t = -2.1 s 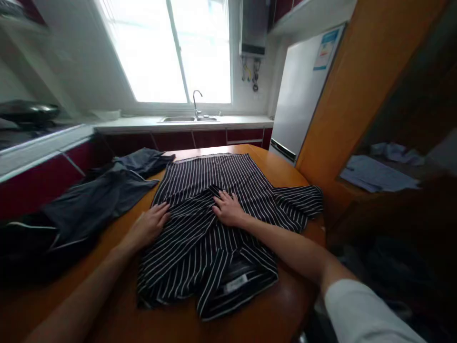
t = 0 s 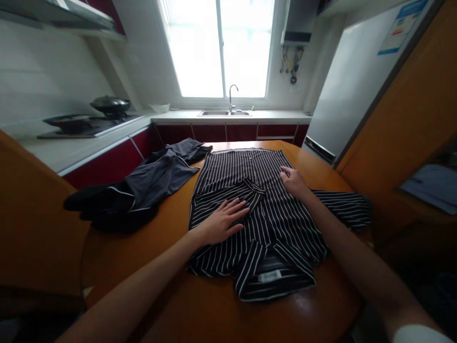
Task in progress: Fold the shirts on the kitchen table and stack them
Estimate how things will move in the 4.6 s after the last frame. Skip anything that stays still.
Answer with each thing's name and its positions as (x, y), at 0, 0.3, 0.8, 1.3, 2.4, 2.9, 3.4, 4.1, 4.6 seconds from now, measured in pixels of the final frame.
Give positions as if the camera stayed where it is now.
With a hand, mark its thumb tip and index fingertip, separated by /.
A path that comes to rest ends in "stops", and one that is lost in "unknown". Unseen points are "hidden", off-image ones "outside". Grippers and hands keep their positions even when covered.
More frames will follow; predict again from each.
right hand: (281, 172)/(280, 166) (278, 185)/(275, 182) (342, 188)/(349, 185) (349, 190)/(351, 190) unknown

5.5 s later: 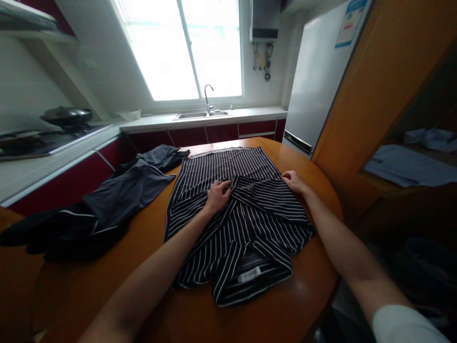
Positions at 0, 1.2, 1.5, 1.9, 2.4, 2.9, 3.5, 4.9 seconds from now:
left hand: (230, 189)/(232, 182) (237, 195)/(239, 184) (237, 195)/(239, 184) (240, 197)/(238, 184) (238, 196)/(239, 186) (238, 196)/(239, 187) (160, 214)/(160, 211) (169, 241)/(164, 247)
right hand: (283, 177)/(281, 178) (296, 228)/(283, 214) (268, 187)/(265, 178) (240, 194)/(242, 184) (240, 196)/(243, 186) (243, 196)/(244, 186) (310, 186)/(307, 185) (294, 202)/(303, 204)

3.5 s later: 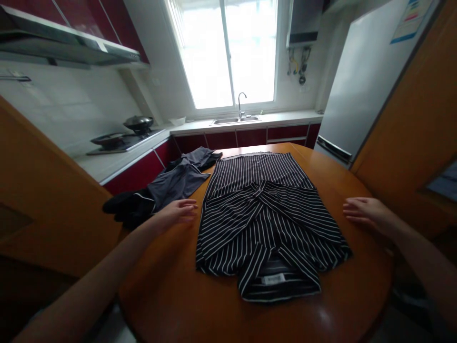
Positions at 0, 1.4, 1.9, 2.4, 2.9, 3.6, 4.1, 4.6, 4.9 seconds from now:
left hand: (199, 205)/(198, 202) (204, 229)/(199, 233) (210, 206)/(204, 209) (208, 201)/(202, 202) (255, 206)/(254, 194) (243, 198)/(244, 190) (239, 197)/(239, 189) (256, 203)/(260, 192) (263, 216)/(267, 203)
right hand: (347, 198)/(343, 197) (325, 213)/(337, 217) (318, 198)/(326, 201) unknown

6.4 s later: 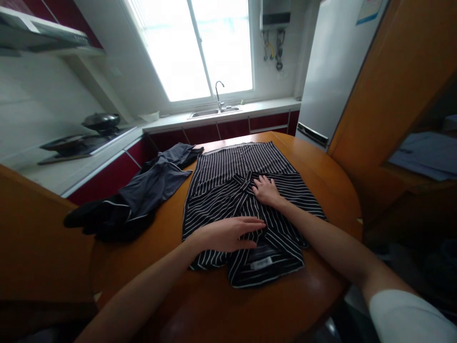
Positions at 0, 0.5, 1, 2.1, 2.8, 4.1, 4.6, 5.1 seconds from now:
left hand: (258, 248)/(271, 226) (248, 316)/(270, 256) (244, 304)/(265, 257) (238, 277)/(262, 258) (242, 262)/(251, 252) (236, 256)/(229, 256) (233, 235)/(235, 223) (244, 242)/(249, 219)

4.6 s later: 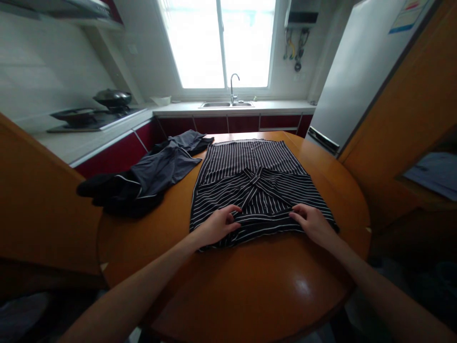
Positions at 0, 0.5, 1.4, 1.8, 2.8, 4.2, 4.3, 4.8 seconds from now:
left hand: (241, 225)/(243, 214) (254, 232)/(261, 211) (242, 265)/(255, 236) (208, 278)/(226, 260) (227, 247)/(232, 239) (243, 252)/(263, 235) (246, 261)/(261, 235) (230, 278)/(246, 246)
right hand: (290, 212)/(290, 214) (289, 219)/(282, 205) (297, 245)/(295, 217) (304, 241)/(301, 217) (284, 243)/(281, 218) (285, 239)/(278, 217) (286, 241)/(278, 218) (294, 246)/(286, 223)

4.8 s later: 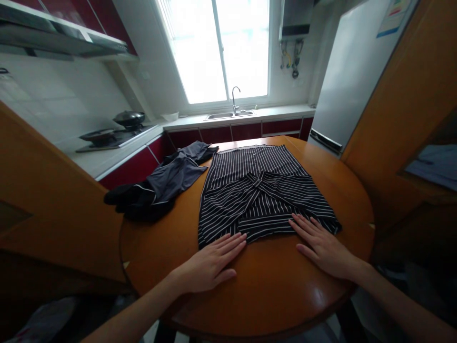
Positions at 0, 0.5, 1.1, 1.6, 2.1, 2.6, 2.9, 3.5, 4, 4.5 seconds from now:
left hand: (236, 273)/(249, 243) (231, 268)/(245, 245) (229, 263)/(244, 246) (227, 258)/(240, 245) (215, 253)/(221, 249) (214, 238)/(219, 237) (218, 246)/(233, 239) (222, 246)/(237, 247) (222, 249)/(236, 247) (216, 248)/(224, 250)
right hand: (297, 244)/(288, 221) (298, 242)/(290, 220) (299, 241)/(290, 220) (301, 240)/(292, 221) (333, 237)/(325, 227) (331, 228)/(315, 217) (327, 227)/(306, 224) (325, 227)/(309, 225) (326, 231)/(311, 227) (335, 238)/(319, 231)

